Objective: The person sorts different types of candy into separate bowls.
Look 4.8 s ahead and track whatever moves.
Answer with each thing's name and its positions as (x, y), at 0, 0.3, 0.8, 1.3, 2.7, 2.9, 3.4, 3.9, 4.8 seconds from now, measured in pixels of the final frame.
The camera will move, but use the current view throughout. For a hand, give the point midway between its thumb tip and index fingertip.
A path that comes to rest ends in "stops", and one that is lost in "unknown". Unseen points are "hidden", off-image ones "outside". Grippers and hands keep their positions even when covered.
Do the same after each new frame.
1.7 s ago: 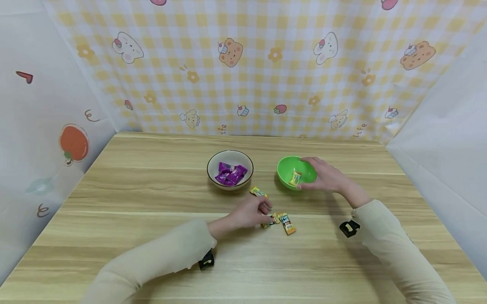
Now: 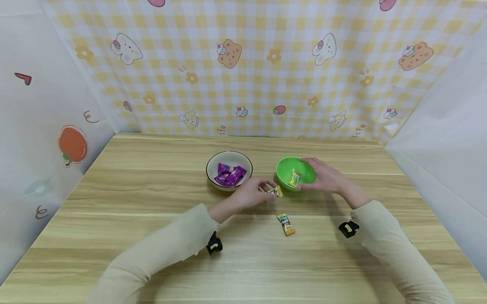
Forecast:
yellow candy packet: (274, 192) (277, 183) (284, 169) (291, 167) (292, 177) stops
yellow candy packet: (259, 195) (259, 195) (259, 195) (259, 195) (259, 195) (259, 195) (262, 202) (262, 203) (274, 186)
left hand: (274, 196) (277, 185) (284, 172) (292, 167) (271, 196) (268, 199) (263, 204) (263, 205) (276, 190)

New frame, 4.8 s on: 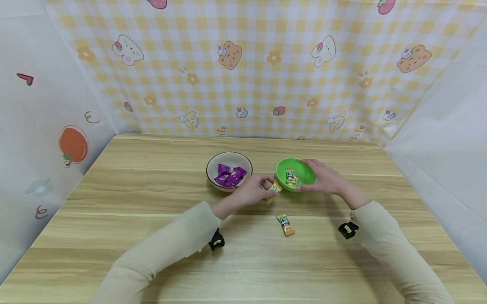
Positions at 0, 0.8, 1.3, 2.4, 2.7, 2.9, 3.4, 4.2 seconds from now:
yellow candy packet: (274, 187) (290, 162) (287, 178) stops
yellow candy packet: (285, 225) (285, 225) (285, 225) (285, 225) (287, 224) (285, 220) (281, 213) (278, 169)
left hand: (275, 190) (289, 162) (292, 164) (286, 219) (286, 225) (286, 225) (284, 216) (283, 174)

